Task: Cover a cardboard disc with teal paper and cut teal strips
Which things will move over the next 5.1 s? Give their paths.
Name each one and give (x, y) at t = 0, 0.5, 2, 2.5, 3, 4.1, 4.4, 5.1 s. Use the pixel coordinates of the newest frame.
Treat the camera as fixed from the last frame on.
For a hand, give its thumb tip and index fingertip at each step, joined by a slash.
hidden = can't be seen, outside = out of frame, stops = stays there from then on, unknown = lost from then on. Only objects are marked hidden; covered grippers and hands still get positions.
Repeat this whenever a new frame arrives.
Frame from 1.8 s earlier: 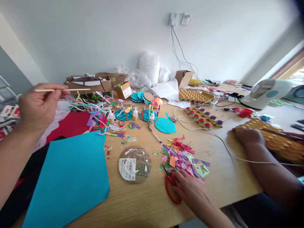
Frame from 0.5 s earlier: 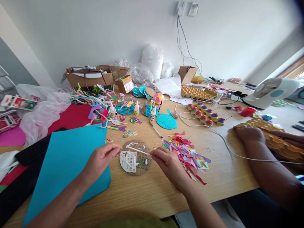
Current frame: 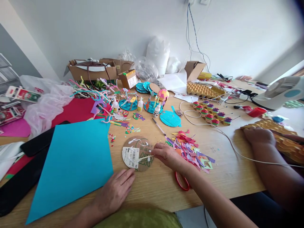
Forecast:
thin wooden stick: (148, 147) (139, 153) (138, 150) (141, 160) (140, 157) (141, 145) (147, 145) (159, 169)
left hand: (129, 184)/(137, 177) (130, 185)/(137, 174) (126, 183)/(134, 176) (125, 184)/(134, 177) (125, 184)/(134, 178) (125, 184)/(135, 178) (115, 153)/(121, 148) (135, 135)/(135, 134)
right hand: (153, 154)/(149, 156) (147, 150)/(145, 152) (149, 151)/(145, 153) (152, 156)/(146, 159) (151, 154)/(145, 158) (151, 149)/(148, 150) (155, 152)/(151, 152) (160, 169)/(161, 172)

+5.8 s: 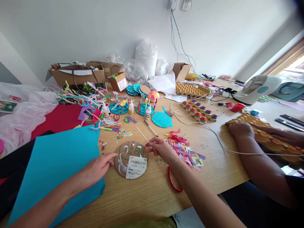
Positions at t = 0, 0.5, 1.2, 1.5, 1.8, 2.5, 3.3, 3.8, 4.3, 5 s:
thin wooden stick: (145, 137) (150, 156) (147, 167) (152, 163) (152, 166) (148, 158) (142, 152) (146, 165) (148, 160) (141, 158)
left hand: (108, 161)/(119, 155) (103, 177)/(117, 168) (105, 176)/(118, 165) (106, 176)/(119, 166) (106, 173)/(117, 161) (104, 172)/(121, 158) (102, 182)/(119, 166) (104, 182)/(120, 167) (105, 184)/(123, 170) (106, 185)/(124, 171)
right hand: (149, 143)/(151, 144) (158, 163)/(154, 163) (157, 175)/(152, 176) (161, 175)/(156, 173) (162, 176)/(156, 175) (153, 167)/(149, 167) (149, 159)/(144, 159) (156, 175)/(150, 171) (156, 169)/(150, 167) (150, 168)/(145, 167)

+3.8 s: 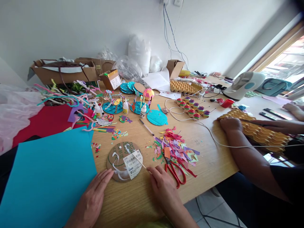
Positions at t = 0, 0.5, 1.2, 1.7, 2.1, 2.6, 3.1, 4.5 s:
thin wooden stick: (142, 165) (145, 160) (137, 158) (145, 160) (134, 160) (141, 151) (142, 152) (144, 155)
left hand: (99, 187)/(115, 170) (100, 189)/(118, 173) (101, 190)/(119, 174) (101, 190)/(120, 177) (101, 190)/(121, 176) (102, 191)/(120, 178) (102, 191)/(120, 177) (104, 192)/(120, 179)
right hand: (152, 174)/(146, 171) (152, 168)/(147, 166) (147, 168)/(141, 167) (153, 169)/(147, 166) (145, 168)/(139, 168) (149, 158)/(144, 157) (150, 160)/(144, 159) (152, 163)/(147, 161)

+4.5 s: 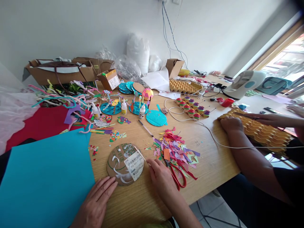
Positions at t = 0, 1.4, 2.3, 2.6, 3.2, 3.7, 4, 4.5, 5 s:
thin wooden stick: (143, 158) (130, 163) (129, 155) (126, 159) (127, 155) (134, 151) (129, 155) (137, 152) (123, 166)
right hand: (152, 166)/(146, 164) (141, 168)/(135, 169) (139, 160)/(134, 161) (137, 163)/(131, 164) (137, 161)/(132, 162) (141, 157)/(137, 158) (137, 160)/(134, 161) (143, 158)/(139, 158) (136, 168)/(129, 169)

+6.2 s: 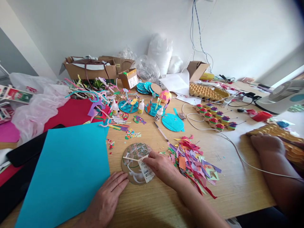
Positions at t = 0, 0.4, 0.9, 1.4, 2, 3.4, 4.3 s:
thin wooden stick: (135, 160) (141, 151) (142, 150) (148, 147) (154, 146) (154, 157) (147, 153)
cardboard disc with barcode label: (139, 163) (139, 163) (139, 163) (139, 163) (137, 163) hidden (132, 154)
left hand: (115, 189)/(130, 181) (115, 189)/(130, 181) (114, 189)/(130, 182) (113, 189)/(124, 181) (117, 173)/(119, 162) unknown
right hand: (148, 162)/(143, 162) (150, 156)/(148, 158) (151, 155)/(148, 156) (156, 155)/(153, 156) (160, 156)/(159, 158) (166, 160)/(162, 162) (158, 154)/(154, 156)

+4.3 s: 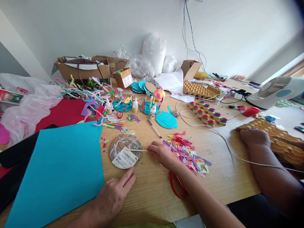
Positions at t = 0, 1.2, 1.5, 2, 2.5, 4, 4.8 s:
thin wooden stick: (140, 150) (133, 145) (137, 132) (131, 135) (138, 156) (130, 163) (126, 161)
cardboard disc with barcode label: (126, 151) (125, 152) (125, 152) (125, 154) (128, 169) stops
left hand: (119, 185)/(135, 175) (120, 184)/(134, 175) (119, 184)/(134, 175) (115, 186)/(129, 177) (112, 210)/(125, 195) (109, 207)/(123, 198) (111, 207)/(124, 197)
right hand: (151, 151)/(147, 152) (143, 147)/(140, 149) (144, 138)/(142, 139) (142, 141)/(139, 142) (149, 160)/(146, 162) (144, 166)/(140, 168) (141, 162)/(137, 165)

